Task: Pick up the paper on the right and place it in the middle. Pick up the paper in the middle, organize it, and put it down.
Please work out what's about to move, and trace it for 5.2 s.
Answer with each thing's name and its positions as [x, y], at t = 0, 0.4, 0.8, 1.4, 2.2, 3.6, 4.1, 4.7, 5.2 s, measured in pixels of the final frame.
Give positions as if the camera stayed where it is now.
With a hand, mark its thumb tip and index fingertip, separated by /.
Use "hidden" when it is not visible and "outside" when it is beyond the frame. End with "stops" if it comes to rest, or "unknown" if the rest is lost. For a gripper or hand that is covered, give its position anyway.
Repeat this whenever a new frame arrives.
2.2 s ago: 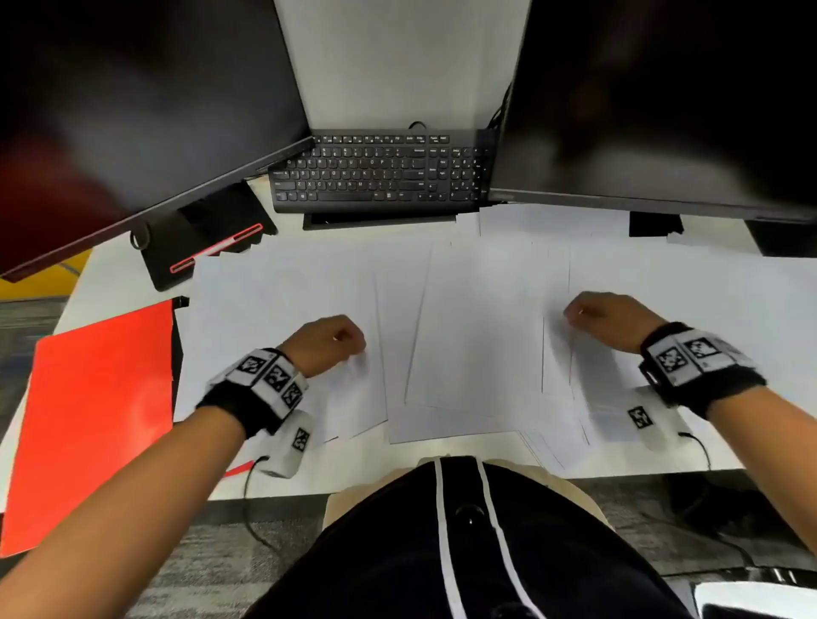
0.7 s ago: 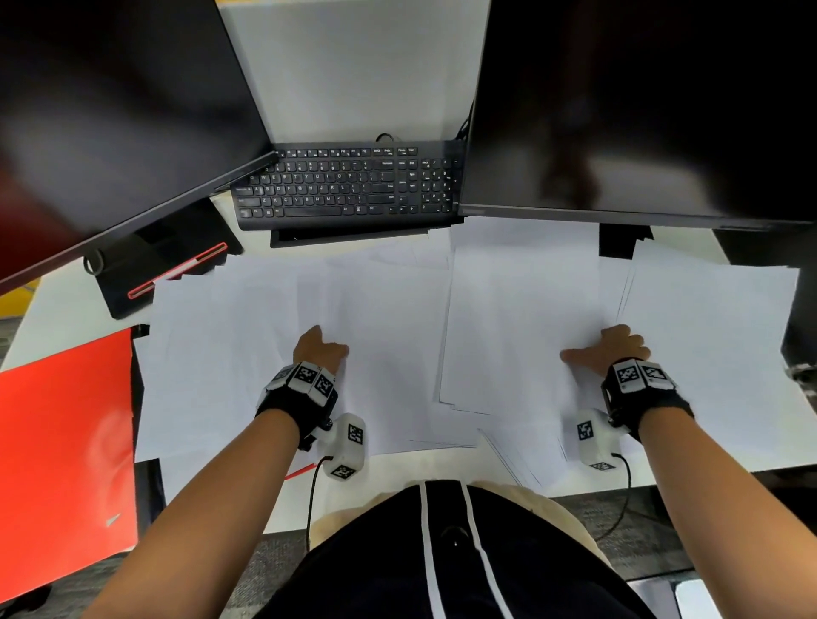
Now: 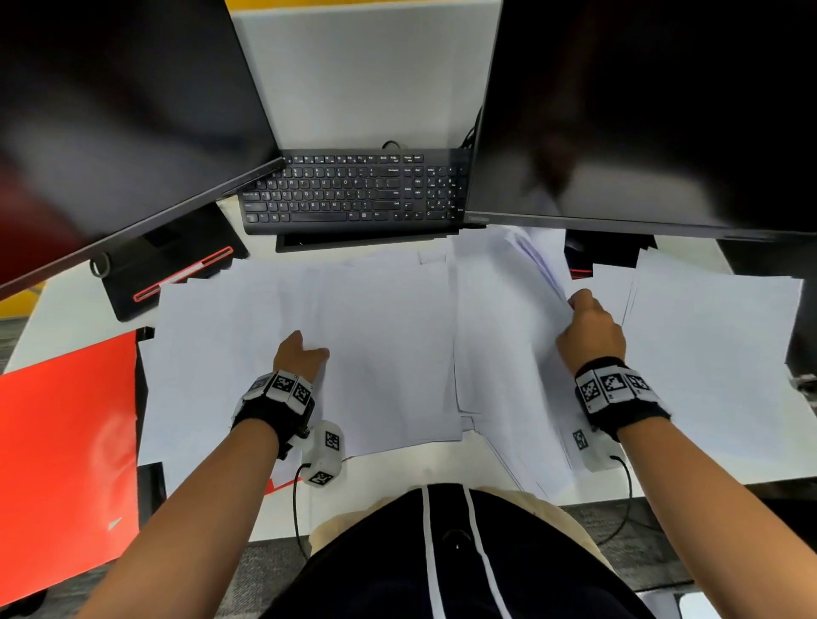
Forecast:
stack of white paper sheets: [511, 325] [506, 324] [507, 222] [444, 238] [398, 326] [422, 303] [402, 360] [390, 350] [379, 240]
left hand: [322, 354]/[317, 353] [323, 357]/[317, 355] [324, 361]/[311, 357] [282, 313]/[328, 342] [349, 363]/[309, 348] [286, 317]/[309, 347] [333, 336]/[339, 341] [340, 362]/[333, 327] [312, 290]/[290, 246]
right hand: [582, 332]/[576, 308] [582, 324]/[567, 297] [618, 219]/[597, 162] [560, 252]/[547, 206] [465, 307]/[468, 293] [519, 294]/[506, 276] [485, 355]/[492, 331] [465, 338]/[491, 304] [468, 263]/[468, 230]

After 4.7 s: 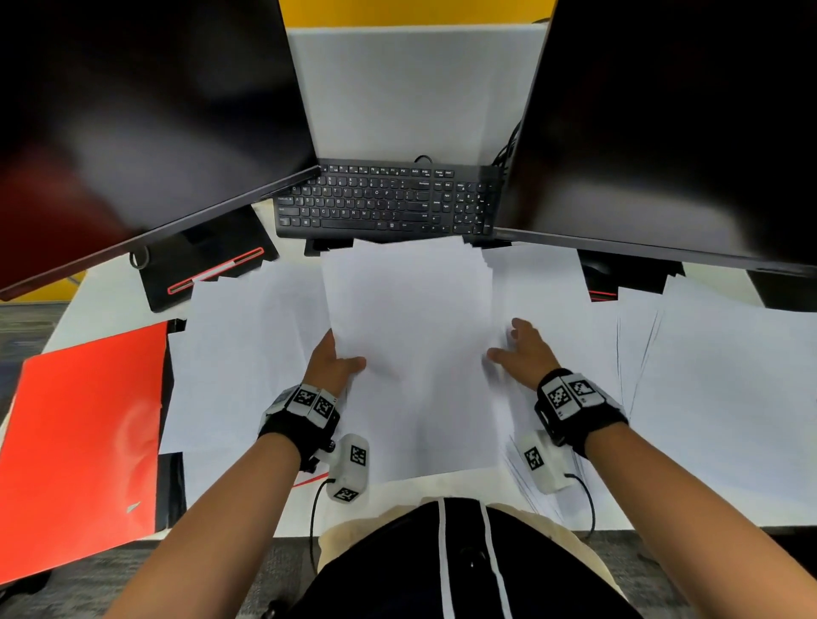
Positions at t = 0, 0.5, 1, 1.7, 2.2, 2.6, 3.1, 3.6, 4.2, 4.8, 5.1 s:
stack of white paper sheets: [415, 357] [416, 248] [424, 274] [425, 287] [428, 263] [435, 260] [432, 260] [434, 263] [398, 271] [327, 359] [332, 361]
left hand: [361, 366]/[356, 332] [342, 293]/[325, 250] [364, 282]/[336, 250] [355, 307]/[364, 280] [376, 242]/[344, 218] [355, 147]/[313, 187] [348, 168]/[335, 211] [393, 267]/[372, 238] [341, 290]/[338, 254] [266, 371]/[272, 353] [272, 372]/[269, 352]
right hand: [486, 352]/[513, 321] [496, 278]/[497, 246] [496, 291]/[504, 241] [501, 270]/[504, 223] [511, 202]/[524, 186] [524, 176]/[527, 216] [530, 176]/[515, 192] [497, 284]/[515, 232] [474, 286]/[480, 251] [460, 348]/[490, 332] [449, 354]/[480, 338]

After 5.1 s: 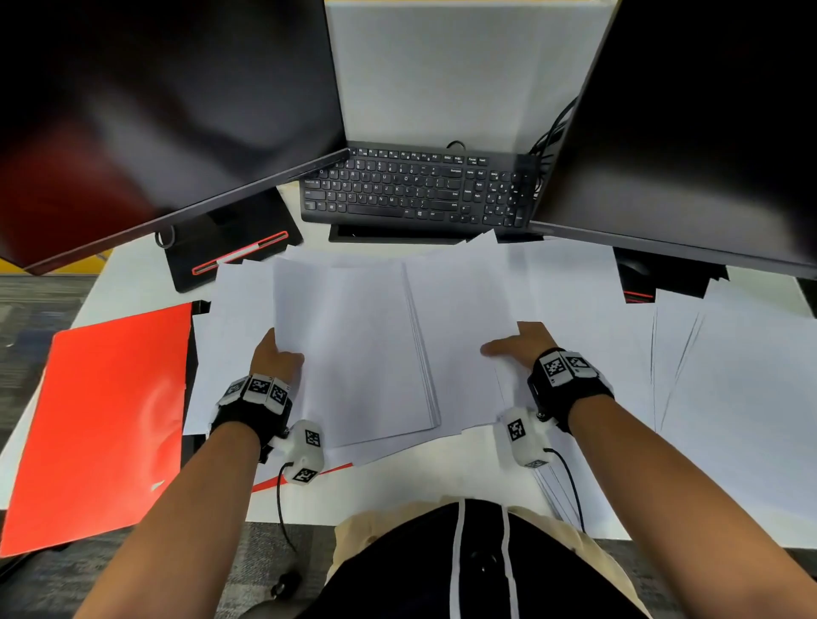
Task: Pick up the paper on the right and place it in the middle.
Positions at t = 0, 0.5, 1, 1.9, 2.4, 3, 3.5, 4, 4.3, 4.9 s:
stack of white paper sheets: [355, 351] [371, 353] [386, 349] [404, 353] [390, 348] [354, 354] [336, 348] [346, 360] [357, 356] [403, 404]
bunch of white paper sheets: [462, 329] [479, 286] [534, 218] hidden hidden [483, 328] [475, 320] [467, 333] [468, 315] [456, 276]
left hand: [295, 359]/[292, 339] [317, 362]/[307, 342] [327, 362]/[320, 343] [353, 331]/[337, 339] [339, 361]/[321, 344] [301, 367]/[281, 349] [285, 369]/[269, 348] [294, 378]/[275, 359] [300, 372]/[284, 354] [338, 321]/[325, 333]
right hand: [475, 351]/[507, 334] [534, 293]/[527, 290] [628, 189]/[619, 186] [485, 334]/[520, 305] [497, 321]/[516, 303] [501, 346]/[555, 306] [513, 327]/[509, 329] [472, 339]/[503, 317] [493, 315]/[493, 301] [516, 295]/[521, 268]

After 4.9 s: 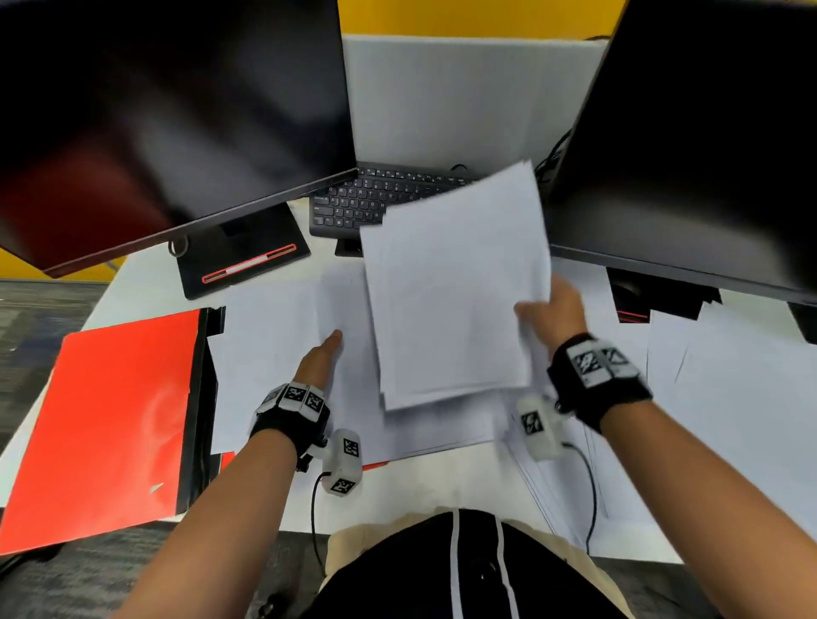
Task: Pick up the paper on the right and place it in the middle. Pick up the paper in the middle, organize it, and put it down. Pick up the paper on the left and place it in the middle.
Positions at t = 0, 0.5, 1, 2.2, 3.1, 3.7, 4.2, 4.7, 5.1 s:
stack of white paper sheets: [402, 415] [413, 360] [419, 359] [446, 272] [443, 276] [440, 271] [445, 281] [455, 360] [458, 366]
left hand: [342, 331]/[328, 343] [356, 349]/[331, 352] [379, 361]/[349, 354] [394, 286]/[368, 253] [368, 193]/[364, 224] [381, 304]/[373, 273] [380, 289]/[370, 268] [330, 352]/[298, 347] [342, 349]/[316, 338]
right hand: [514, 310]/[520, 285] [463, 364]/[510, 329] [469, 364]/[503, 332] [510, 272]/[538, 232] [524, 195]/[524, 205] [489, 307]/[510, 259] [504, 281]/[504, 257] [520, 345]/[521, 334] [525, 353]/[524, 339]

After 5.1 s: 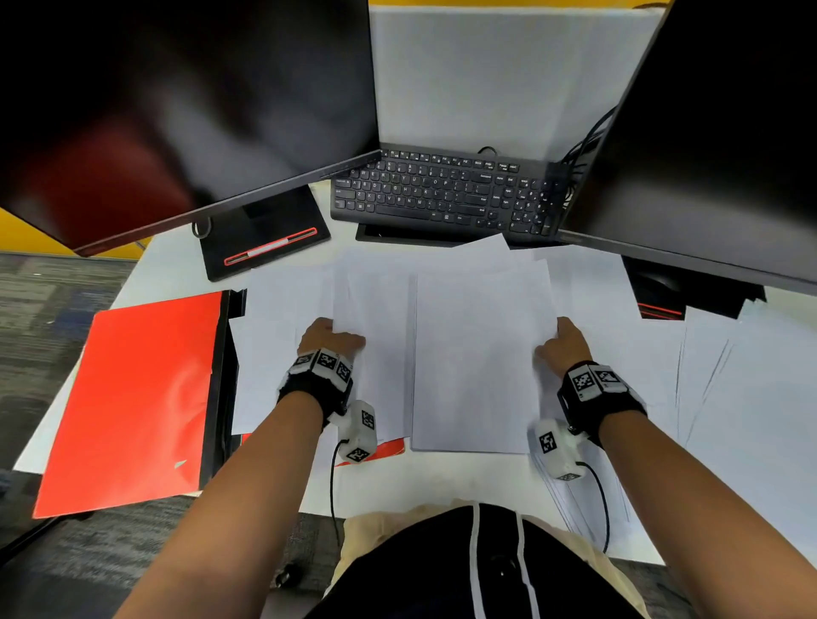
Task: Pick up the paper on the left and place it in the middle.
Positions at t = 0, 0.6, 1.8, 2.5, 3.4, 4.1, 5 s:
stack of white paper sheets: [477, 357] [480, 353] [476, 371] [482, 378] [497, 379] stops
thin bunch of white paper sheets: [373, 338] [389, 281] hidden hidden hidden hidden hidden
bunch of white paper sheets: hidden hidden [349, 331] [349, 331] [384, 262] [370, 308] [363, 312]
left hand: [361, 336]/[335, 324] [363, 276]/[361, 254] [429, 340]/[383, 314] [385, 326]/[354, 327] [343, 276]/[338, 260] [348, 304]/[306, 288] [327, 322]/[321, 305]
right hand: [548, 347]/[547, 332] [549, 350]/[547, 338] [537, 330]/[543, 336] [539, 354]/[556, 347] [552, 358]/[563, 343] [550, 358]/[564, 348] [542, 350]/[547, 327]

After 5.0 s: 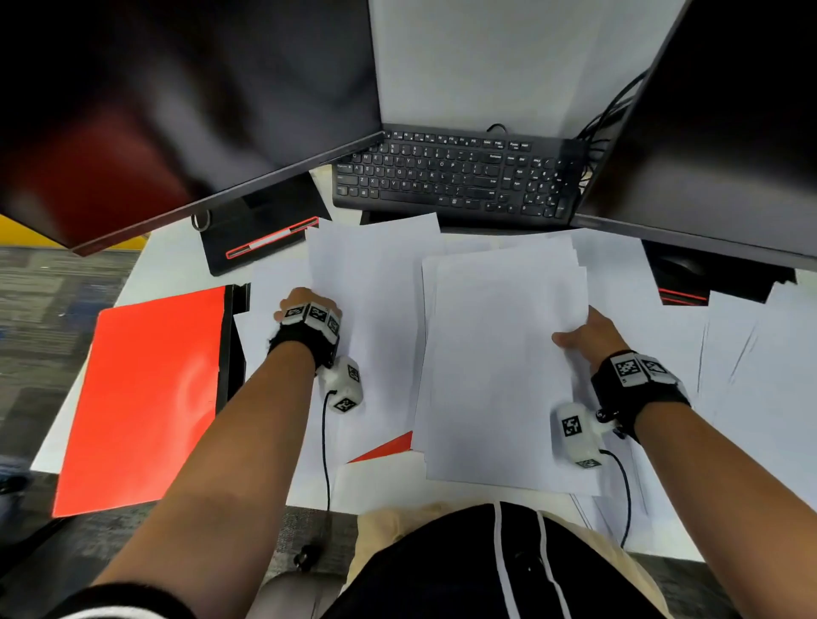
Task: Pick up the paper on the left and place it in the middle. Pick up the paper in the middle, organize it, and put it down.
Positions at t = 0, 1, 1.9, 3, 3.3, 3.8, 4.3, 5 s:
stack of white paper sheets: [504, 366] [496, 366] [487, 370] [495, 211] [493, 248] [493, 245] [490, 242] [484, 231]
bunch of white paper sheets: [370, 313] [355, 170] hidden hidden hidden hidden hidden hidden
left hand: [333, 316]/[326, 298] [290, 167]/[288, 147] [423, 320]/[405, 317] [422, 239]/[402, 212] [430, 223]/[389, 189] [416, 105]/[396, 149] [391, 130]/[414, 157] [413, 274]/[415, 234]
right hand: [557, 341]/[561, 316] [546, 334]/[579, 322] [535, 324]/[548, 325] [551, 251]/[571, 210] [564, 223]/[598, 191] [604, 149]/[600, 189] [615, 158]/[622, 157] [534, 281]/[557, 234]

